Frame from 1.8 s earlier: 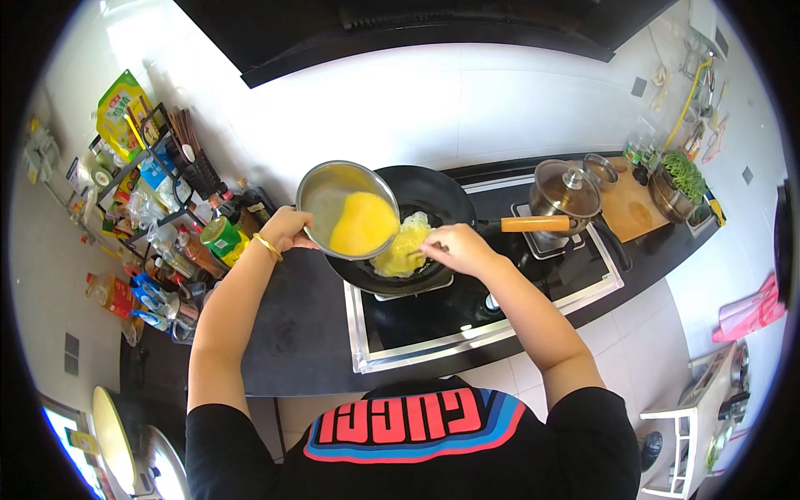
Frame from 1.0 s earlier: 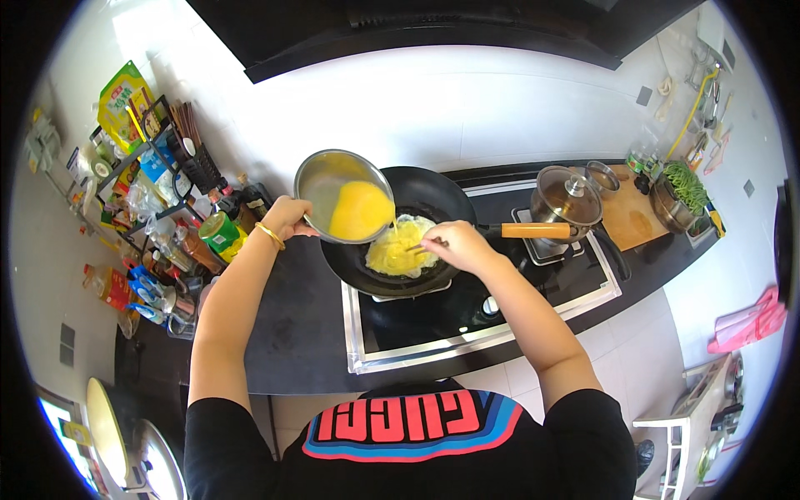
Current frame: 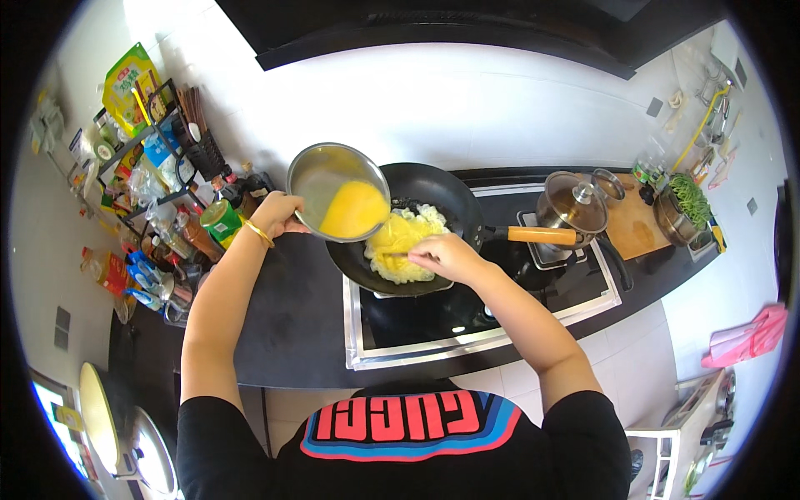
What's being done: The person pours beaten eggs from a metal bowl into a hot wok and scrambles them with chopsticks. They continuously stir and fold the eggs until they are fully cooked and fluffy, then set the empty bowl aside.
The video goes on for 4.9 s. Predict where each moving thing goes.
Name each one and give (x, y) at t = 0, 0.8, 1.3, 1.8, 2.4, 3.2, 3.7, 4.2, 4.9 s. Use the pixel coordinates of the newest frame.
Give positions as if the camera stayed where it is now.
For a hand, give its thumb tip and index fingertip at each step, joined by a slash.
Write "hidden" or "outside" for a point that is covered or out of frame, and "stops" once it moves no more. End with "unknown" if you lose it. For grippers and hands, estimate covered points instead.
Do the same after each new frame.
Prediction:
stainless steel bowl: (339, 192) (336, 197) (338, 194) (345, 193) (361, 188) (341, 193) (333, 187) (329, 190) (337, 193)
pair of wooden chopsticks: (408, 255) (420, 258) (432, 243) (412, 241) (425, 239) (421, 266) (395, 236) (424, 218) (433, 251)
left hand: (303, 206)/(308, 208) (301, 214)/(308, 215) (305, 207)/(309, 206) (311, 205)/(315, 202) (326, 201)/(331, 196) (299, 211)/(306, 213) (292, 204)/(299, 205) (290, 209)/(296, 207) (296, 211)/(303, 212)
right hand: (412, 261)/(417, 260) (420, 263)/(423, 259) (431, 248)/(433, 247) (417, 250)/(420, 250) (429, 245)/(430, 244) (424, 272)/(424, 269) (402, 248)/(401, 244) (425, 224)/(425, 220) (443, 257)/(444, 252)

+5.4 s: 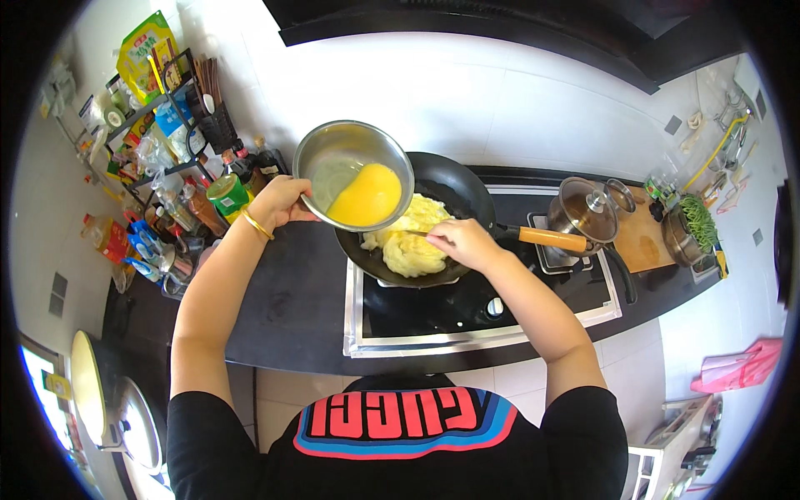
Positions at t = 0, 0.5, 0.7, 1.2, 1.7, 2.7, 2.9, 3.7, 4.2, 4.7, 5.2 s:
pair of wooden chopsticks: (426, 234) (413, 243) (438, 239) (436, 246) (433, 253) (421, 258) (440, 224) (410, 243) (439, 240) (407, 244) (437, 226)
left hand: (311, 189)/(318, 191) (311, 190)/(316, 188) (311, 193)/(316, 191) (313, 189)/(317, 188) (313, 192)/(317, 191) (313, 196)/(317, 195) (311, 194)/(313, 192) (318, 173)/(322, 167) (312, 185)/(315, 178) (308, 186)/(313, 177) (305, 192)/(310, 187)
right hand: (429, 241)/(434, 240) (418, 253)/(420, 249) (438, 241)/(442, 241) (438, 238)/(440, 239) (429, 260)/(429, 255) (428, 261)/(427, 260) (443, 230)/(447, 234) (418, 255)/(419, 254) (437, 247)/(442, 248) (415, 258)/(418, 260) (440, 237)/(441, 239)

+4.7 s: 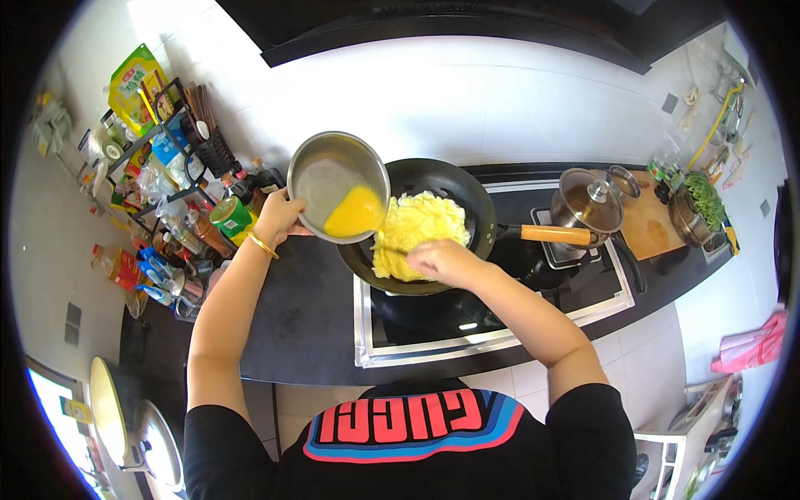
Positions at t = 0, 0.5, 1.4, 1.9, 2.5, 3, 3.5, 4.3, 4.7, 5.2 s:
stainless steel bowl: (339, 187) (335, 186) (351, 187) (355, 188) (342, 192) (346, 190) (344, 187) (335, 188) (343, 185) (348, 181)
pair of wooden chopsticks: (406, 252) (435, 232) (458, 236) (424, 258) (428, 258) (436, 229) (429, 276) (427, 259) (424, 269) (411, 241)
right hand: (415, 266)/(418, 268) (438, 242)/(440, 245) (457, 244)/(455, 240) (431, 267)/(430, 263) (431, 264)/(437, 265) (441, 236)/(442, 235) (427, 283)/(435, 285) (425, 268)/(436, 270) (425, 279)/(430, 277) (415, 250)/(416, 247)

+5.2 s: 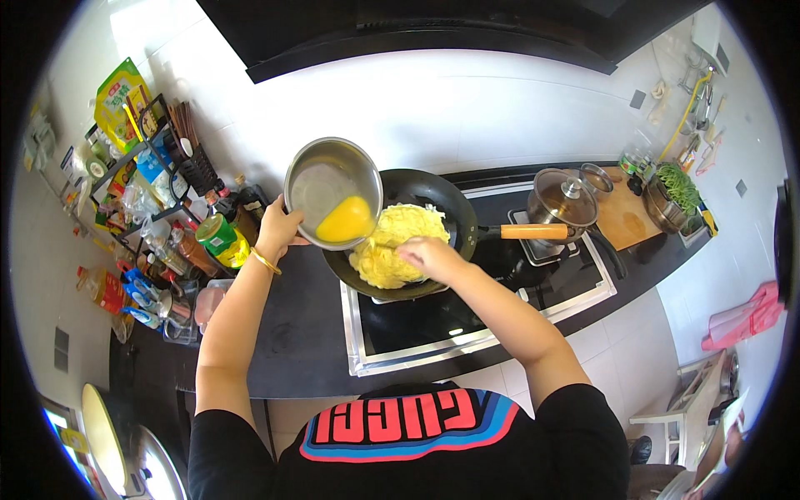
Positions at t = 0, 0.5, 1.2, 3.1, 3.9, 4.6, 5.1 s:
pair of wooden chopsticks: (398, 249) (411, 249) (408, 244) (398, 252) (396, 249) (399, 274) (399, 248)
right hand: (402, 257)/(402, 254) (408, 252)/(414, 252) (412, 250)/(415, 253) (407, 266)/(412, 268) (400, 261)/(405, 262) (410, 279)/(408, 275) (406, 263)/(407, 261)

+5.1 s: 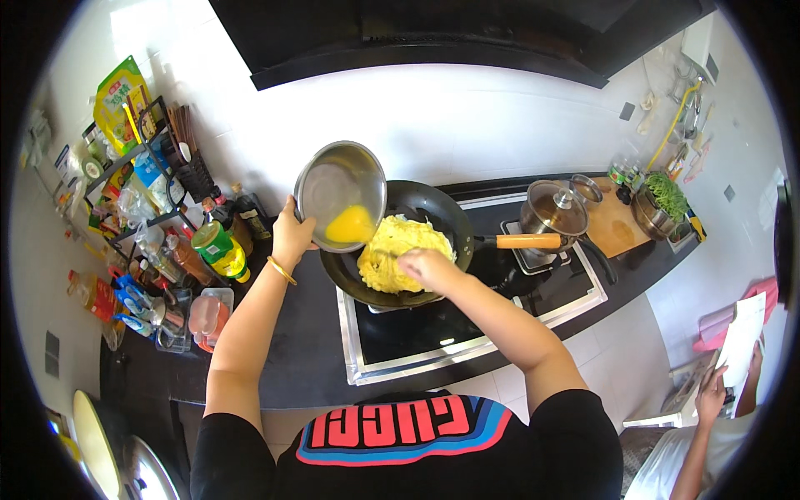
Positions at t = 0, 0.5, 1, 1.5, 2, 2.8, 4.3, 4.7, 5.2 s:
pair of wooden chopsticks: (398, 257) (431, 250) (401, 286) (401, 254) (400, 272) (396, 282) (408, 286) (399, 279) (393, 259)
left hand: (309, 220)/(291, 198) (303, 221)/(286, 198) (301, 221)/(291, 197) (300, 212)/(299, 198) (301, 210)/(301, 198) (305, 218)/(297, 196) (303, 234)/(284, 214) (305, 235)/(286, 214) (302, 227)/(280, 204)
right hand: (404, 272)/(405, 270) (429, 262)/(433, 264) (406, 290)/(412, 290) (398, 270)/(406, 271) (398, 289)/(402, 286) (401, 291)/(404, 291) (414, 287)/(420, 287) (408, 287)/(407, 286) (405, 267)/(404, 266)

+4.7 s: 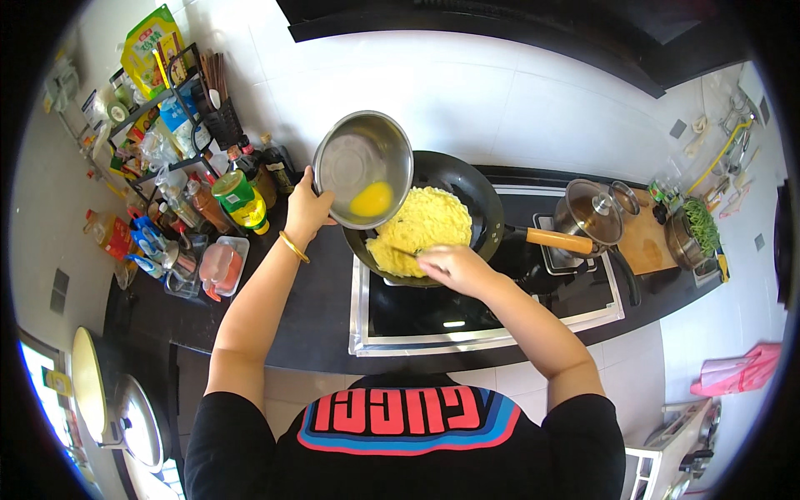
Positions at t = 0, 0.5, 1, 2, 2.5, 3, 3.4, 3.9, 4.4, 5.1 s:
stainless steel bowl: (362, 169) (360, 161) (356, 166) (361, 170) (364, 168) (367, 169) (385, 159) (402, 160) (403, 168) (390, 166)
pair of wooden chopsticks: (418, 256) (416, 233) (431, 218) (407, 252) (418, 215) (441, 225) (435, 254) (407, 248) (444, 216) (443, 207)
left hand: (327, 195)/(311, 170) (324, 187)/(305, 160) (322, 192)/(302, 162) (328, 196)/(307, 165) (330, 194)/(310, 163) (333, 197)/(311, 164) (342, 192)/(324, 148) (352, 194)/(336, 152) (349, 197)/(332, 158) (342, 204)/(326, 160)
right hand: (426, 266)/(425, 265) (426, 244)/(425, 243) (432, 234)/(433, 233) (415, 265)/(421, 267) (422, 230)/(422, 227) (439, 237)/(439, 237) (432, 259)/(436, 262) (418, 255)/(421, 255) (443, 233)/(447, 235) (445, 212)/(443, 208)

